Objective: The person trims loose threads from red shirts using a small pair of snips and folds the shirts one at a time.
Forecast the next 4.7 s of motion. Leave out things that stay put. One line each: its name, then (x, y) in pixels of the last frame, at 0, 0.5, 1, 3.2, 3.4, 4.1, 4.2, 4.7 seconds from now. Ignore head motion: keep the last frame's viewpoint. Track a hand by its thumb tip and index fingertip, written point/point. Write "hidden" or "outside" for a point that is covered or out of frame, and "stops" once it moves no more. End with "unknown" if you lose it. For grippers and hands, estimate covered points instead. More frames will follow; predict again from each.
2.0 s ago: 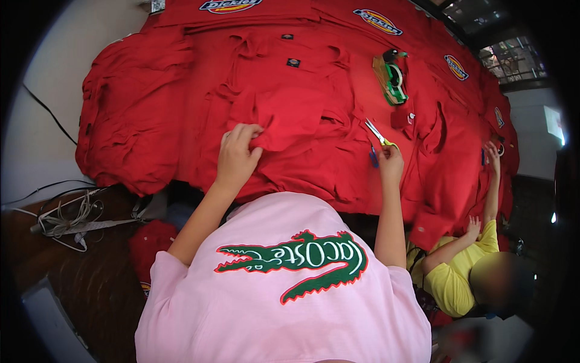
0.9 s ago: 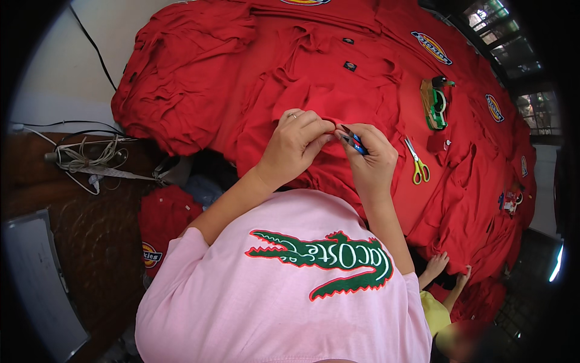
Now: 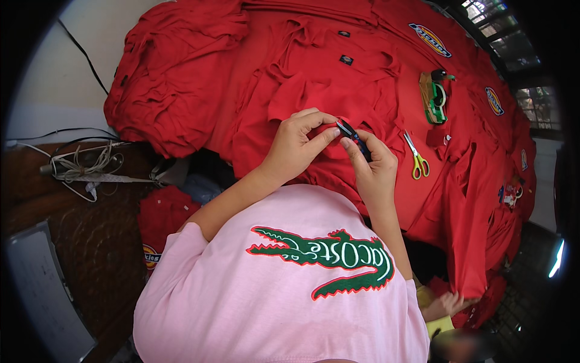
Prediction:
small blue thread snips: (353, 138) (353, 140) (369, 127) (361, 137) (351, 140) (351, 131) (347, 136) (349, 140)
right hand: (345, 142)/(352, 136) (346, 141)/(349, 139) (362, 128)/(360, 128) (348, 137)/(351, 136) (342, 139)/(345, 137) (344, 135)/(340, 135) (342, 137)/(339, 136) (342, 142)/(342, 141)

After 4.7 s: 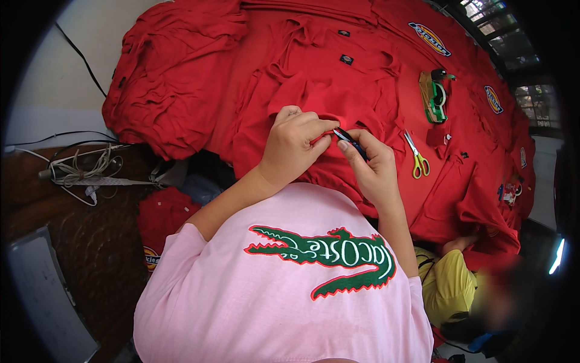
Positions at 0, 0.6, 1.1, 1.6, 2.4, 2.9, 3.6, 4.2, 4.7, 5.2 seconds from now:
red Dickies T-shirt: (326, 109) (326, 109) (305, 114) (353, 122) (335, 143) (338, 142) (347, 126) (336, 118) (318, 118) (310, 120)
small blue thread snips: (350, 142) (352, 141) (338, 165) (440, 187) (388, 136) hidden hidden hidden (395, 158) (396, 135)
left hand: (326, 137)/(334, 123) (327, 136)/(336, 122) (170, 78)/(189, 54) outside/(367, 6) (299, 92)/(298, 89) (255, 70)/(290, 78) (157, 56)/(220, 47) outside (242, 96)/(243, 93) (246, 85)/(243, 84)
right hand: (343, 144)/(343, 143) (349, 143)/(343, 146) (330, 175)/(337, 162) (428, 182)/(427, 184) (389, 129)/(387, 138) (416, 162)/(403, 148) (486, 189)/(482, 174) (480, 100)/(468, 90) (387, 155)/(385, 158) (388, 137)/(391, 133)

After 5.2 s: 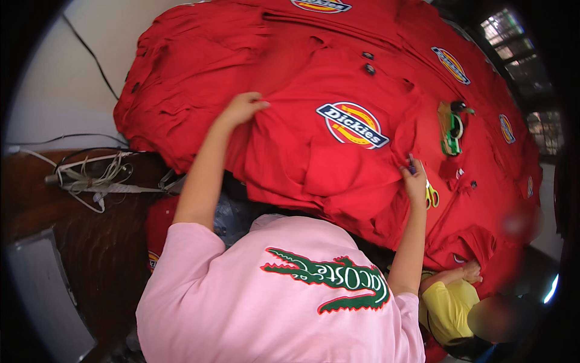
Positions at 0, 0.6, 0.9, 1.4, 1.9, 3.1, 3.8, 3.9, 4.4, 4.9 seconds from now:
red Dickies T-shirt: (331, 145) (329, 146) (329, 146) (384, 55) (354, 152) (324, 157) (348, 157) (345, 155) (345, 156) (344, 150)
small blue thread snips: (411, 166) (422, 171) (421, 179) (421, 194) stops
left hand: (270, 101)/(267, 100) (240, 111)/(245, 107) (238, 110)/(242, 109) outside (159, 30)/(158, 43) (226, 147)/(222, 132) (388, 105)/(387, 109) (387, 108)/(385, 111) (382, 107)/(381, 111) (376, 106)/(378, 108)
right hand: (404, 168)/(407, 164) (415, 167)/(422, 168) (405, 158)/(411, 162) (540, 178)/(550, 167) (513, 216)/(516, 204) (395, 223)/(398, 216) (402, 115)/(388, 119) (400, 118)/(391, 118) (406, 118)/(400, 124) (422, 138)/(417, 141)

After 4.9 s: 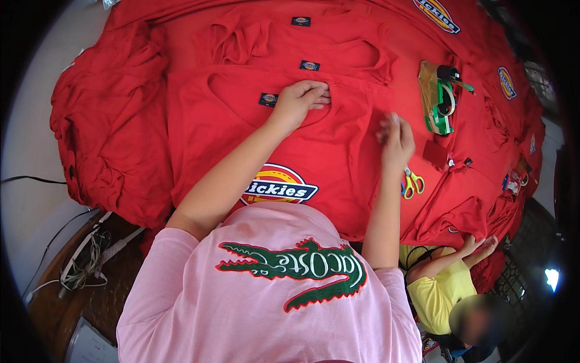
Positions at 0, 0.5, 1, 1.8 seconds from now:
red Dickies T-shirt: (290, 159) (290, 158) (269, 191) (253, 210)
small blue thread snips: (397, 181) (396, 180) (406, 178) (324, 173)
left hand: (322, 88)/(326, 88) (328, 93)/(336, 90) (286, 149)/(303, 136) (274, 171)/(288, 148)
right hand: (394, 117)/(388, 119) (394, 183)/(401, 176) (410, 177)/(407, 170) (307, 175)/(319, 160)

